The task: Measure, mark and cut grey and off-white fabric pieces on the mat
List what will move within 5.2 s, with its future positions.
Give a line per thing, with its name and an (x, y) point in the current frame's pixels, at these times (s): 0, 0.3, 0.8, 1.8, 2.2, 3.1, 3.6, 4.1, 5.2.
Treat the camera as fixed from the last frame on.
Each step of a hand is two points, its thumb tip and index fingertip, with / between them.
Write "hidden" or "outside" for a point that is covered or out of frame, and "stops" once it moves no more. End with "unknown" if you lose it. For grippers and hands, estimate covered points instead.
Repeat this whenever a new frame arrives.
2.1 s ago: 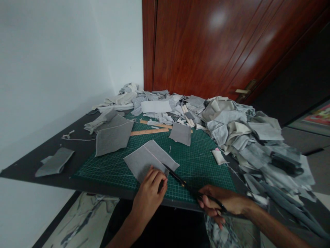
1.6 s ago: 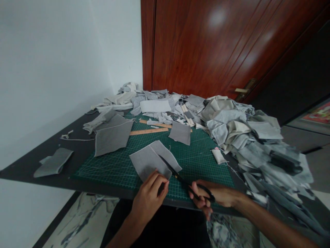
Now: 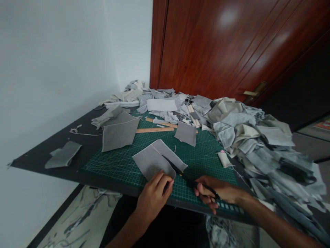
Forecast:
black tailor scissors: (187, 180) (184, 176) (179, 171) (177, 169) (176, 169) (208, 129) (198, 132) (200, 131) (193, 139)
grey fabric rectangle: (153, 162) (156, 164) (156, 164) (157, 167) (156, 168) (145, 154) stops
narrow grey fabric strip: hidden hidden hidden (172, 157) (172, 157) (172, 157) (178, 157) (181, 124) (182, 135)
left hand: (171, 182)/(172, 184) (173, 186)/(174, 189) (173, 188)/(176, 191) (174, 191)/(175, 196) (172, 190)/(174, 194) (146, 146)/(146, 145) (168, 144)/(166, 146) (183, 125)/(179, 130) (184, 129)/(180, 131)
right hand: (197, 186)/(198, 196) (194, 179)/(193, 192) (186, 173)/(187, 187) (180, 173)/(184, 183) (179, 179)/(188, 182) (204, 136)/(202, 143) (195, 143)/(200, 143) (197, 145)/(203, 143) (197, 150)/(200, 145)

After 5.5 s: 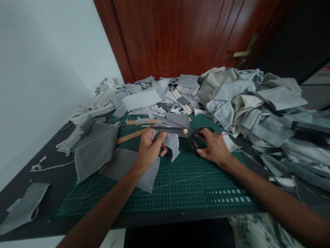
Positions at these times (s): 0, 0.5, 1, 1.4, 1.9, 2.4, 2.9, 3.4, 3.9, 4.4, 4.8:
black tailor scissors: (185, 132) (185, 132) (196, 122) (190, 126) (186, 128) (189, 128) (188, 128) (187, 128) (186, 128) (194, 126) (189, 129)
narrow grey fabric strip: (169, 139) (169, 139) (166, 133) (162, 127) (159, 127) (166, 135) (166, 136) (165, 135) (165, 135) (164, 131) (164, 135)
left hand: (168, 130)/(165, 133) (168, 130)/(166, 133) (165, 126)/(165, 131) (160, 122)/(160, 122) (155, 120)/(157, 125) (161, 125)/(164, 126) (162, 125)/(164, 127) (159, 124)/(163, 128) (158, 123)/(163, 126) stops
right hand: (195, 143)/(196, 138) (194, 143)/(197, 139) (191, 140)/(202, 136) (189, 144)/(198, 137) (189, 143)/(198, 137) (192, 140)/(200, 135) stops

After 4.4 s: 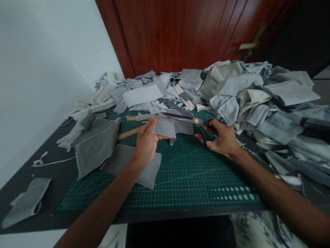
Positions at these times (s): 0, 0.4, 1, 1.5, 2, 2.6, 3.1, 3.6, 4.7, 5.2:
black tailor scissors: (196, 121) (191, 125) (191, 124) (189, 123) (190, 124) (188, 125) stops
narrow grey fabric strip: (165, 127) (166, 130) (166, 129) (168, 127) (169, 129) (170, 133) stops
left hand: (159, 116)/(163, 122) (160, 117)/(165, 122) (153, 114)/(169, 122) (165, 119)/(167, 127) (171, 122)/(171, 125) (173, 125)/(172, 129) (174, 125)/(171, 132) (173, 125)/(172, 128) stops

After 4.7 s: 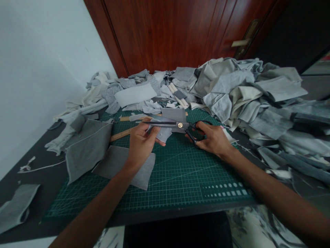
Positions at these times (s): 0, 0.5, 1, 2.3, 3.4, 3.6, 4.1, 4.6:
right hand: (192, 136)/(195, 134) (188, 137)/(196, 135) (186, 140)/(194, 136) (188, 137)/(195, 136) (188, 139)/(193, 131) (189, 138)/(194, 131) (186, 139)/(192, 132) (186, 139)/(192, 132)

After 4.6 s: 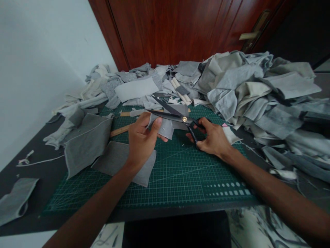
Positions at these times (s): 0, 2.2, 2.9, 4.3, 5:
narrow grey fabric strip: (163, 126) (152, 119) (151, 118) (152, 118) (155, 121)
left hand: (164, 118)/(166, 118) (149, 113)/(155, 114) (147, 112)/(151, 111) (148, 115)/(153, 112) (154, 115)/(158, 114)

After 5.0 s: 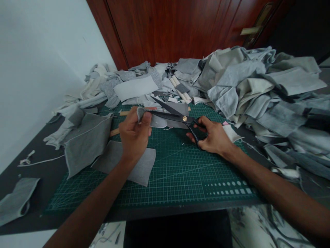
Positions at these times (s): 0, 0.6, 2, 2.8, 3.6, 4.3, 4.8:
left hand: (152, 113)/(156, 113) (151, 113)/(156, 114) (147, 111)/(150, 113) (149, 111)/(150, 116) (157, 117)/(160, 117) (155, 116)/(157, 122) (158, 117)/(158, 125)

